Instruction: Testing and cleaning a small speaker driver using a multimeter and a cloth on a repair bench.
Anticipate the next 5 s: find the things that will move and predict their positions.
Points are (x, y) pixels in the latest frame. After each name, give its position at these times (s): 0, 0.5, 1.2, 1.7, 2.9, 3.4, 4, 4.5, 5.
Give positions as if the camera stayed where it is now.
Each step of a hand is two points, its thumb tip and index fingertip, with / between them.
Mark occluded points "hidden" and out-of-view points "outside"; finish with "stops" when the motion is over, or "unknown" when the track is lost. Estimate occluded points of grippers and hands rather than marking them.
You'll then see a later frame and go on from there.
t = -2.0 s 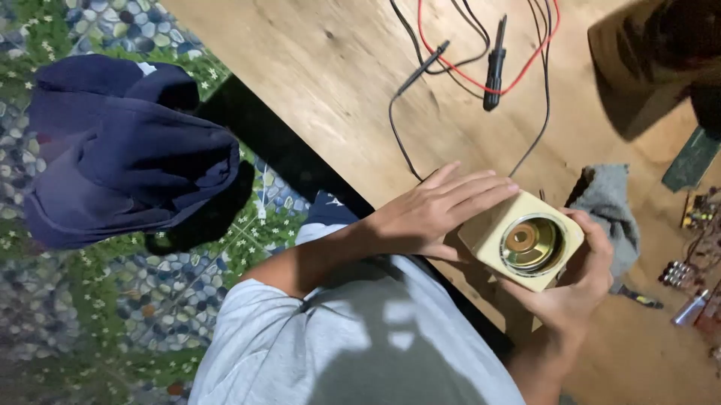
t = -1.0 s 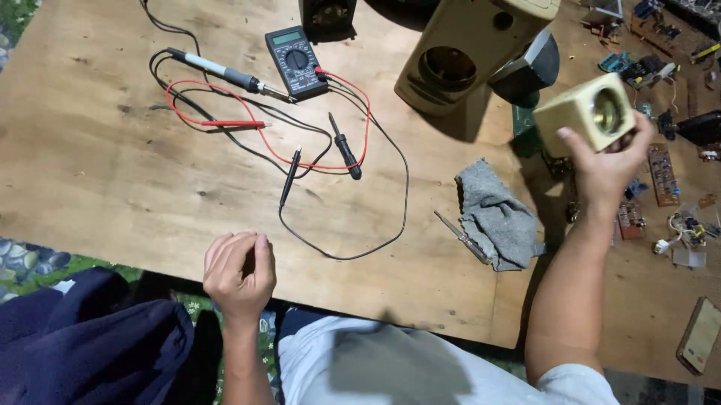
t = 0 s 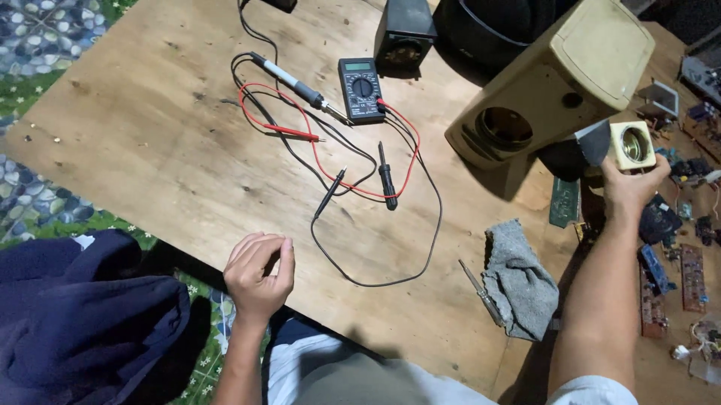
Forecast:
small black speaker enclosure: (404, 36) (404, 36) (399, 22) (442, 66) (452, 304) (449, 308) (441, 310) (444, 302) (423, 295)
round speaker driver: (402, 55) (402, 55) hidden hidden hidden (473, 314) (471, 315) (520, 311) (483, 286)
left hand: (285, 238)/(289, 248) (282, 237)/(285, 248) (273, 240)/(277, 251) (279, 240)/(280, 249) (438, 336)/(453, 264) (448, 339)/(442, 270) (454, 350)/(436, 271) (438, 328)/(429, 265) (429, 320)/(401, 254)

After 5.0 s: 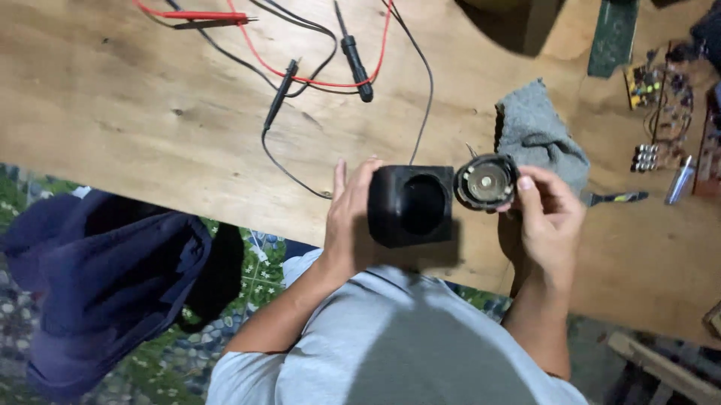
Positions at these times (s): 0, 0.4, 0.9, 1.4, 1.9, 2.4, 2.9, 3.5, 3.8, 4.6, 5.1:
small black speaker enclosure: (411, 206) (410, 198) (403, 194) (400, 200) (402, 197) (400, 196) (401, 196) (405, 191) stops
clear-handled tester screwdriver: (471, 151) (471, 151) (590, 189) (512, 225) (513, 201) (512, 189) (507, 175) (497, 203) (494, 198) (490, 189) (571, 170)
left hand: (420, 234)/(378, 163) (401, 204)/(373, 155) (408, 222)/(363, 154) (404, 245)/(366, 156) (412, 245)/(366, 155) (403, 240)/(366, 155) (400, 221)/(368, 156) (395, 207)/(367, 153) (408, 220)/(369, 150) (409, 218)/(370, 146) (408, 214)/(367, 145)
right hand: (524, 180)/(520, 171) (503, 197)/(513, 192) (602, 201)/(611, 194) (526, 233)/(538, 221) (530, 209)/(535, 198) (523, 193)/(530, 179) (509, 176)/(517, 166) (503, 209)/(502, 202) (424, 204)/(419, 190) (489, 210)/(486, 179) (581, 172)/(572, 158)

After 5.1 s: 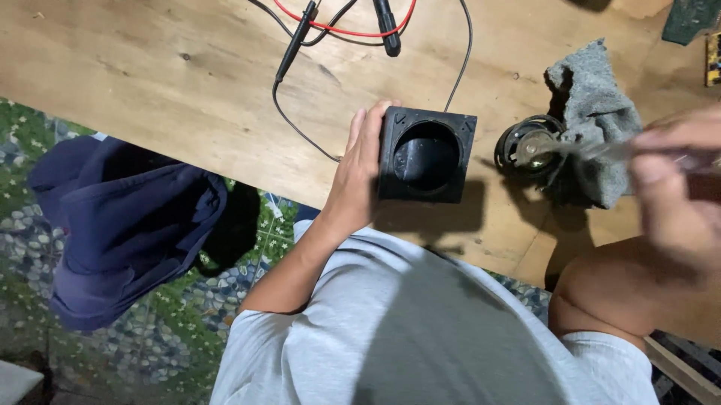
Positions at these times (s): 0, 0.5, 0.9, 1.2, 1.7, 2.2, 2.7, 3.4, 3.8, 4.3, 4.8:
small black speaker enclosure: (427, 155) (426, 156) (424, 155) (424, 158) (434, 157) (450, 162) (450, 163) (465, 171) (465, 175) stops
clear-handled tester screwdriver: (631, 151) (675, 117) (599, 94) (578, 102) stops
grey cloth: (593, 121) (593, 121) (593, 121) (594, 135) (570, 133) (519, 127) (547, 195) (501, 264) (482, 261) stops
left hand: (428, 186)/(389, 103) (422, 186)/(392, 107) (390, 162)/(382, 107) (432, 193)/(394, 108) (405, 158)/(396, 114) (455, 186)/(439, 106) (454, 200)/(434, 110) (471, 207)/(459, 119) (469, 217)/(461, 122) (466, 222)/(458, 125) (464, 220)/(460, 128)
right hand: (646, 155)/(637, 136) (719, 122)/(695, 106) (617, 109)/(639, 68) (605, 154)/(658, 115) unknown

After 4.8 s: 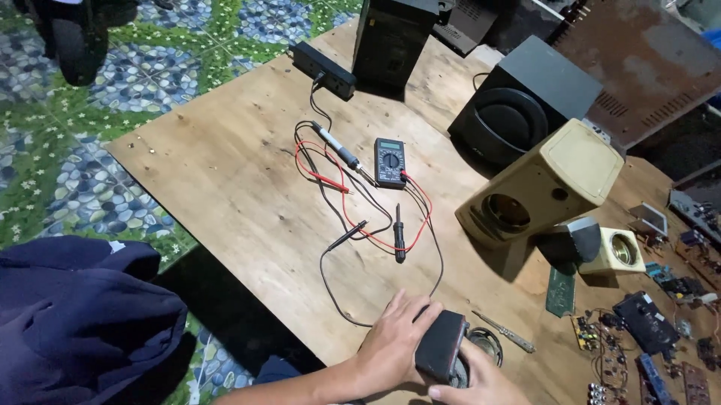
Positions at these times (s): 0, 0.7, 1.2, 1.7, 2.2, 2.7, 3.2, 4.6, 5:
small black speaker enclosure: (442, 345) (442, 354) (442, 354) (443, 351) (447, 350) (446, 355) (438, 347) (403, 360) (406, 354)
grey cloth: (458, 372) (458, 385) (456, 383) (470, 375) (473, 353) (477, 360) (478, 352) (440, 353) (447, 359)
left hand: (435, 385)/(440, 307) (436, 392)/(440, 312) (430, 385)/(441, 315) (438, 389)/(443, 311) (442, 381)/(447, 308) (451, 374)/(460, 318) (455, 358)/(442, 316) (406, 354)/(404, 337) (401, 338)/(404, 325)
right hand: (428, 385)/(429, 328) (426, 392)/(431, 372) (419, 388)/(419, 381) (453, 387)/(445, 359) (466, 339)/(481, 345) (471, 346)/(473, 327) (466, 350)/(476, 324) (423, 357)/(417, 326) (450, 360)/(445, 332)

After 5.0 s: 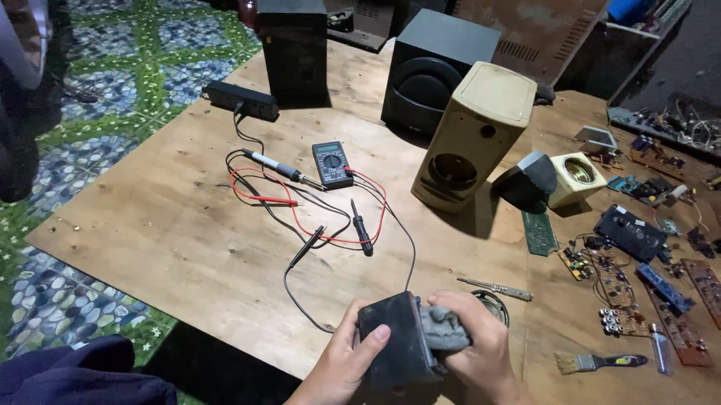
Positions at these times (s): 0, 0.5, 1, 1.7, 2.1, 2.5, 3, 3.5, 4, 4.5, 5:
small black speaker enclosure: (398, 340) (408, 342) (424, 340) (435, 306) (436, 301) (444, 296) (459, 291) (441, 311) (437, 299) (445, 295) (438, 310)
grey cloth: (443, 330) (452, 330) (458, 319) (464, 329) (471, 310) (474, 310) (489, 308) (481, 320) (479, 305) (488, 305) (484, 301)
left hand: (385, 324)/(389, 311) (408, 359)/(400, 311) (428, 377)/(418, 321) (418, 320)/(430, 299) (425, 319)/(430, 300) (428, 301)/(439, 294) (447, 304)/(454, 299) (425, 321)/(431, 286) (409, 309)/(426, 276) (435, 308)/(438, 270) (412, 323)/(423, 259)
right hand: (447, 330)/(431, 302) (432, 347)/(418, 292) (438, 322)/(425, 293) (453, 323)/(438, 303) (461, 319)/(444, 268) (461, 308)/(444, 277) (469, 307)/(456, 279) (460, 320)/(447, 284) (466, 314)/(447, 269) (479, 309)/(463, 268) (493, 308)/(486, 288)

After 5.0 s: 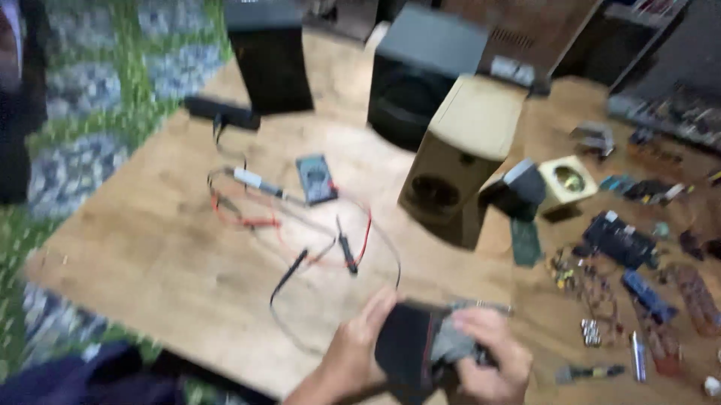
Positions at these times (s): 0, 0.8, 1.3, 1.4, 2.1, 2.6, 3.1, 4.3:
small black speaker enclosure: (411, 350) (412, 325) (418, 323) (396, 299) (414, 322) (412, 318) (413, 342) (410, 362)
grey cloth: (456, 341) (465, 313) (473, 308) (438, 341) (465, 313) (466, 326) (463, 323) (420, 340)
left hand: (387, 362)/(397, 299) (426, 385)/(402, 297) (424, 368)/(415, 336) (413, 343)/(410, 341) (429, 358)/(421, 365) (422, 356)/(379, 289) (424, 366)/(406, 351) (401, 356)/(393, 366)
right hand: (465, 347)/(458, 329) (459, 338)/(459, 318) (464, 336)/(465, 341) (437, 367)/(447, 353) (463, 335)/(457, 307) (457, 338)/(450, 319) (454, 326)/(455, 330) (421, 353)/(420, 349)

